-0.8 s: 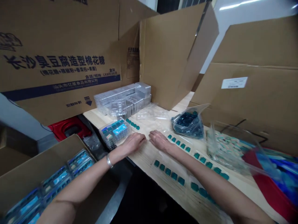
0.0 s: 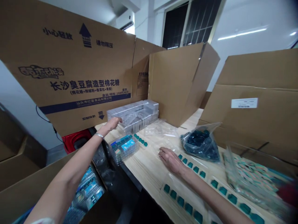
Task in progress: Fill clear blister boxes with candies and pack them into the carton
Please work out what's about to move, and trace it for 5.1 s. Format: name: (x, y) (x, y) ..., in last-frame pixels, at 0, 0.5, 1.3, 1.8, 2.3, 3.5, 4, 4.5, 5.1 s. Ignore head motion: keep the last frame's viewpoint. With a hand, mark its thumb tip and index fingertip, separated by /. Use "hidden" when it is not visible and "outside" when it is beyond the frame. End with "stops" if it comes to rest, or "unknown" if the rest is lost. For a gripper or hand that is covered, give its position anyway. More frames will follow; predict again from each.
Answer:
clear plastic blister tray: (156, 161) (158, 162) (160, 160) (157, 161) (185, 187) (234, 195) (231, 193) stops
left hand: (119, 124)/(122, 124) (123, 126)/(119, 124) (140, 142)/(140, 140) (153, 151)/(153, 147) (180, 161)/(187, 162) (220, 172)/(223, 172) (217, 172)/(220, 172) (217, 172)/(221, 173) (219, 173)/(223, 174)
right hand: (161, 155)/(159, 157) (163, 157)/(161, 160) (164, 158)/(163, 159) (163, 163)/(159, 162) outside/(201, 209) unknown

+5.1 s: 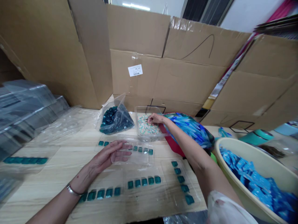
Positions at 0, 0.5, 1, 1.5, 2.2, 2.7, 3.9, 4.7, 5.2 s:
small stack of cream and green candy packets: (150, 121) (149, 121) (150, 114) (145, 113) (143, 114) (145, 113) (144, 114) (144, 113) (145, 122)
right hand: (150, 124)/(149, 124) (150, 125)/(149, 124) (148, 116)/(148, 115) (145, 115)/(143, 116) (142, 115)/(141, 116) (145, 116)/(144, 116) (144, 117)/(141, 116) (143, 117)/(141, 115) (147, 124)/(144, 123)

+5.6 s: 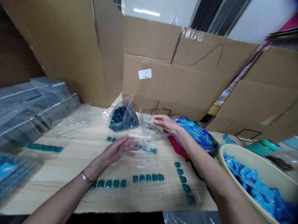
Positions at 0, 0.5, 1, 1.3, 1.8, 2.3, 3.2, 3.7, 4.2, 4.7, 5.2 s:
clear plastic blister tray: (140, 147) (138, 155) (137, 174) (136, 176) (135, 176) (133, 178) (141, 157) (141, 152) (138, 150) stops
small stack of cream and green candy packets: (153, 120) (134, 153) (134, 173) (131, 176) (130, 177) (125, 183) (129, 158) (128, 154) (124, 152) stops
left hand: (128, 136)/(135, 138) (129, 145)/(137, 146) (131, 160)/(137, 161) (128, 161)/(134, 162) (127, 161)/(134, 162) (126, 161)/(135, 162) (129, 142)/(135, 144) (128, 141)/(134, 141) (124, 139)/(129, 141) stops
right hand: (153, 121)/(151, 119) (136, 155)/(134, 151) (133, 177)/(130, 182) (134, 174)/(132, 171) (131, 174)/(128, 176) (128, 182)/(124, 184) (159, 123)/(157, 122) (154, 125)/(154, 123) (155, 123)/(153, 122) (155, 126)/(153, 127) (155, 125)/(151, 123)

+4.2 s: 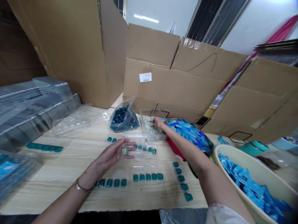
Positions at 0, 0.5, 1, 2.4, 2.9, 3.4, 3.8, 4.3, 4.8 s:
clear plastic blister tray: (139, 150) (138, 150) (138, 150) (133, 152) (138, 152) (139, 154) (140, 152) (140, 158) (161, 181)
small stack of cream and green candy packets: (125, 151) (125, 152) (124, 152) (123, 153) (124, 153) (126, 155) (126, 156) (128, 158) (146, 186)
small cream and green candy packet: hidden (152, 125) (151, 123) (125, 152) (125, 153) (127, 154) (127, 155) (129, 158) (147, 186)
blue pen-shaped candy tube: hidden hidden hidden hidden hidden hidden (144, 139) (144, 143) (162, 163)
left hand: (125, 139)/(130, 141) (125, 139)/(130, 141) (125, 140)/(130, 140) (124, 140)/(130, 141) (127, 142)/(132, 142) (127, 142)/(132, 143) (127, 142)/(134, 143) (134, 146)/(139, 144) (148, 169)/(154, 168)
right hand: (154, 125)/(152, 124) (154, 127)/(152, 128) (154, 127)/(150, 125) (126, 152)/(124, 153) (181, 128)/(180, 126) (183, 128)/(183, 128) (151, 142)/(150, 139) (233, 164)/(227, 160) (251, 176)/(242, 175)

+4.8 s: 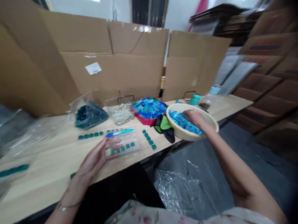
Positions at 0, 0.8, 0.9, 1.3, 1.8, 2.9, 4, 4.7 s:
clear plastic blister tray: (121, 144) (102, 157) (87, 167) outside outside outside outside outside
clear blister lid with five teal candies: (81, 174) (81, 174) (82, 173) (86, 171) (72, 176) (24, 222) outside outside
small stack of cream and green candy packets: (109, 152) (93, 175) (76, 188) outside outside outside outside outside
small cream and green candy packet: (110, 151) (93, 174) (76, 187) outside outside outside outside outside
blue pen-shaped candy tube: (120, 133) (92, 150) (76, 159) outside outside outside outside outside
shiny light blue sachet: (186, 116) (110, 155) (97, 162) outside (39, 221) (44, 222) outside outside
left hand: (108, 141)/(114, 138) (85, 164)/(92, 157) (64, 178)/(73, 169) outside outside outside outside outside
right hand: (181, 116)/(179, 118) (121, 150)/(120, 146) (120, 147)/(118, 144) (93, 189)/(88, 176) (87, 173)/(78, 176) (35, 201)/(44, 183) outside unknown

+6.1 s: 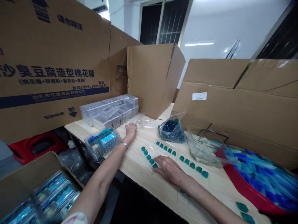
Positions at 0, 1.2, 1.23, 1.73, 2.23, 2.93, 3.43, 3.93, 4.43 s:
clear plastic blister tray: (141, 123) (175, 151) (176, 148) (189, 146) (193, 158) (191, 159) stops
left hand: (138, 128)/(138, 125) (158, 151)/(162, 149) (158, 149)/(162, 143) (186, 150)/(180, 145) (185, 144)/(184, 144) (184, 146)/(184, 147) stops
right hand: (155, 168)/(153, 164) (189, 148)/(184, 148) (192, 148)/(188, 149) (218, 163)/(215, 161) (215, 141)/(210, 141) (210, 137)/(205, 136) (204, 140)/(203, 140) (203, 140)/(202, 138) (202, 138)/(202, 138)

